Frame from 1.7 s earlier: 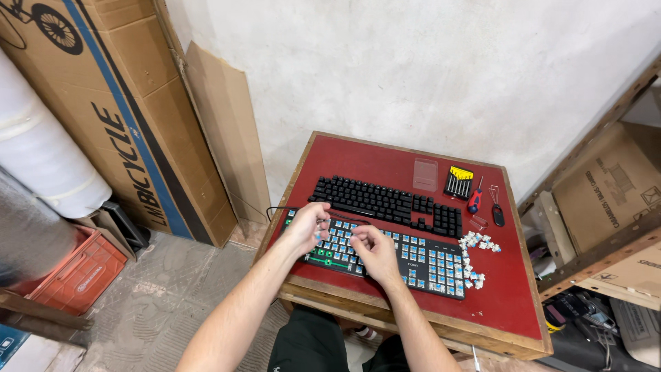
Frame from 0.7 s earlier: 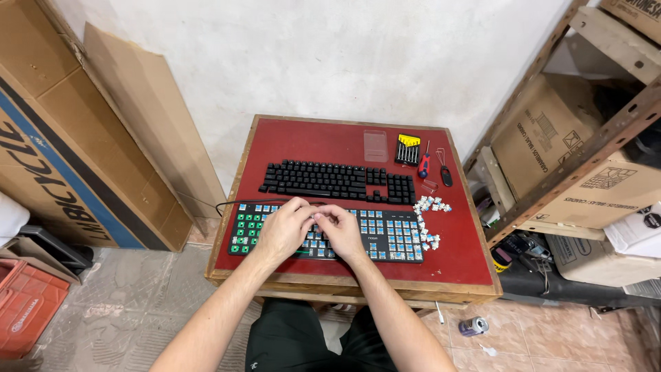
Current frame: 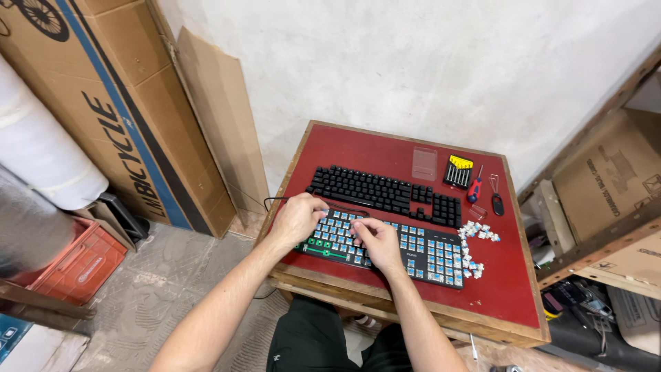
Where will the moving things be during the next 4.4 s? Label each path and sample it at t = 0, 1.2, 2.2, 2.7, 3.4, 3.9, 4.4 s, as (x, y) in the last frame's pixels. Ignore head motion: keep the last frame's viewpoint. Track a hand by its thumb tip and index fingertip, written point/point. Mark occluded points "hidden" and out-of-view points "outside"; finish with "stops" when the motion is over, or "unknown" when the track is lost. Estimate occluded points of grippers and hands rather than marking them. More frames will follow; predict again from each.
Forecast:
left hand: (323, 213)/(327, 209) (306, 210)/(312, 202) (292, 208)/(298, 202) (292, 215)/(293, 213) (404, 253)/(403, 233) (410, 262)/(408, 245) (410, 261)/(408, 245)
right hand: (355, 224)/(350, 222) (354, 224)/(349, 223) (353, 225)/(349, 224) (354, 226)/(349, 224) (401, 222)/(399, 224) (463, 239)/(456, 230) (466, 260)/(466, 243)

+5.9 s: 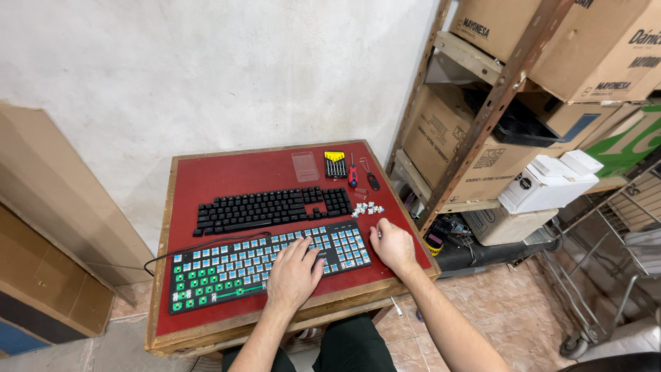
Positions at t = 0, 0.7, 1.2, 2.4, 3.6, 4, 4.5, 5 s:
handful of blue and white keyboard switches: (378, 232) (261, 251) (228, 251) hidden (172, 277) stops
left hand: (322, 259)/(317, 248) (229, 232)/(258, 223) (200, 237)/(217, 239) (163, 259)/(177, 269) (144, 266)/(175, 267) (152, 262)/(176, 262) stops
right hand: (371, 230)/(380, 234) (253, 212)/(257, 223) (235, 208)/(228, 214) (217, 268)/(213, 264) (175, 274)/(168, 269) (180, 269)/(173, 261) (209, 269)/(210, 271) (211, 274)/(210, 272)

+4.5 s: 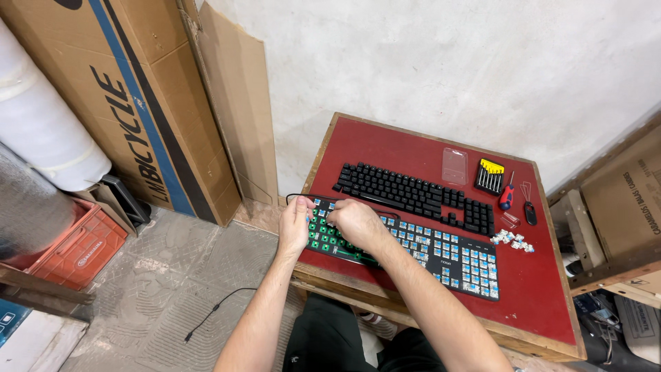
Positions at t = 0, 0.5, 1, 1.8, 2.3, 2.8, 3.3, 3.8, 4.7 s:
left hand: (300, 196)/(314, 209) (299, 195)/(314, 207) (295, 196)/(309, 206) (301, 195)/(311, 208) (302, 196)/(312, 209) (292, 194)/(304, 205) (293, 196)/(306, 201) (303, 196)/(302, 194) (303, 199)/(306, 195)
right hand: (335, 223)/(335, 225) (332, 227)/(333, 226) (316, 225)/(315, 215) (318, 213)/(317, 207) (328, 217)/(322, 211) (325, 224)/(324, 220) (322, 221)/(324, 221) (325, 222)/(323, 221) (312, 199)/(310, 193)

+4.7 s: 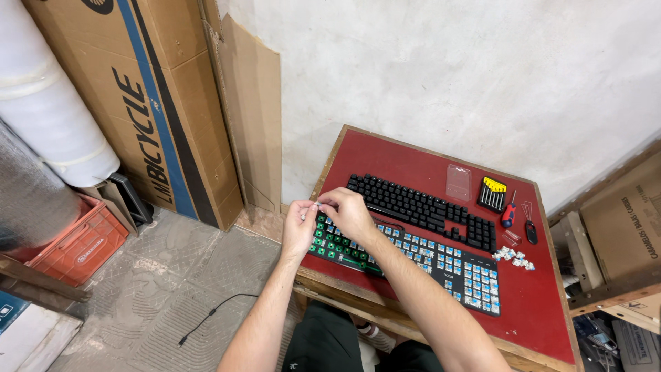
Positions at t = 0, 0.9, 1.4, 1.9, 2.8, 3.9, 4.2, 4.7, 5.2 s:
blue and white keyboard switch: hidden hidden hidden hidden hidden hidden (319, 217) (341, 227) hidden
left hand: (310, 206)/(313, 202) (298, 212)/(302, 203) (296, 203)/(298, 199) (288, 203)/(292, 188) (287, 201)/(302, 200) (291, 202)/(308, 201) (304, 203)/(316, 206) (340, 227)/(344, 220) (316, 231)/(316, 232)
right hand: (320, 206)/(318, 201) (322, 216)/(318, 215) (322, 219)/(319, 213) (306, 214)/(301, 207) (321, 229)/(319, 227) (315, 224)/(310, 215) (321, 224)/(318, 216) (347, 234)/(349, 221) (426, 262)/(426, 258)

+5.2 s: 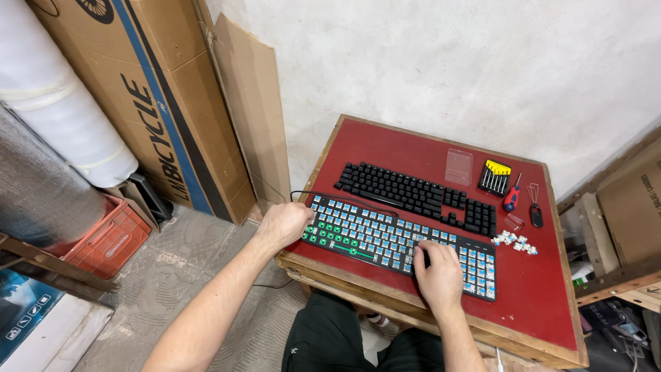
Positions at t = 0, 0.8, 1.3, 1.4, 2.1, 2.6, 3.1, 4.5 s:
left hand: (309, 222)/(309, 223) (303, 219)/(309, 222) (312, 204)/(322, 195) (320, 196)/(320, 196) (325, 223)/(328, 217) (321, 225)/(324, 224) (320, 223)/(327, 225) (336, 206)/(330, 209)

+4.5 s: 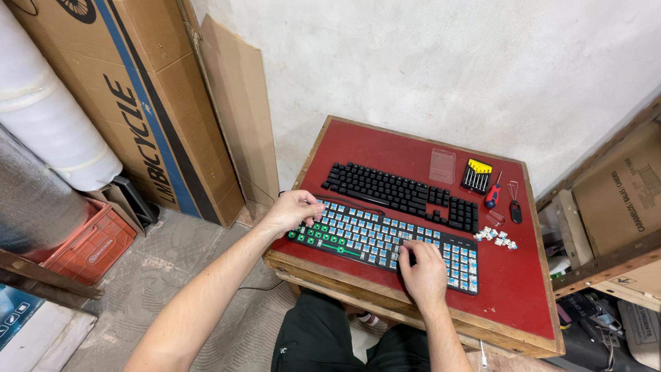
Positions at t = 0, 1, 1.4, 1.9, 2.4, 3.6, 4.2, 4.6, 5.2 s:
left hand: (323, 206)/(317, 209) (314, 225)/(318, 223) (316, 226)/(317, 226) (313, 230)/(312, 229) (315, 228)/(313, 230) (341, 193)/(336, 189) (327, 219)/(332, 214) (323, 228)/(327, 227) (322, 228)/(325, 229)

